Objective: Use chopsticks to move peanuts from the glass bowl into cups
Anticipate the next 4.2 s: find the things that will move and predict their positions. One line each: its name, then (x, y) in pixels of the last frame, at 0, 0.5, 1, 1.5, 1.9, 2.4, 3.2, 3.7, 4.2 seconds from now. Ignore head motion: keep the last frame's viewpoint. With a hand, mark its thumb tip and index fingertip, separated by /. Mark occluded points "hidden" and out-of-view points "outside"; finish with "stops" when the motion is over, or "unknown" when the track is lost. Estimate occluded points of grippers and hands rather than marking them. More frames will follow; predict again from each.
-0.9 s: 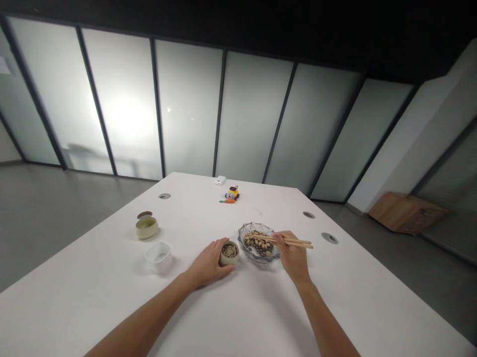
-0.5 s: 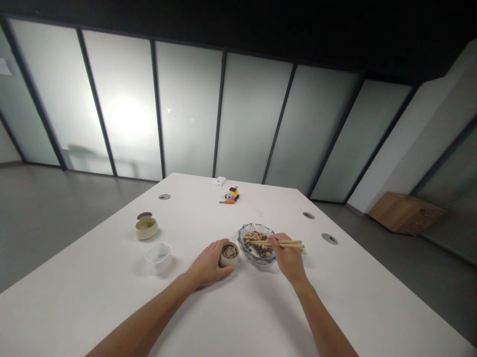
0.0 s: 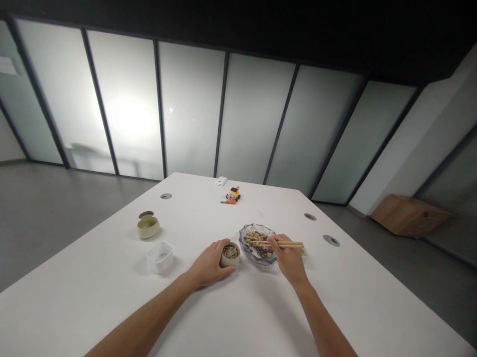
pair of wooden chopsticks: (277, 244) (285, 242) (294, 244) (284, 242) (288, 242) (284, 242) (287, 247) (300, 251) (268, 277)
small round cup of seeds: (231, 255) (230, 255) (231, 255) (231, 255) (231, 255) (231, 255) (230, 255) (235, 267) (236, 270)
left hand: (232, 270)/(232, 243) (232, 270)/(232, 243) (232, 270)/(232, 243) (232, 270)/(231, 243) (232, 270)/(232, 243) (232, 270)/(232, 243) (232, 269)/(232, 243) (237, 289)/(239, 255) (241, 294)/(248, 263)
right hand: (270, 237)/(267, 244) (277, 234)/(272, 240) (288, 233)/(285, 245) (277, 238)/(274, 244) (278, 236)/(275, 237) (275, 237)/(272, 238) (276, 238)/(272, 242) (291, 244)/(284, 242) (236, 273)/(236, 251)

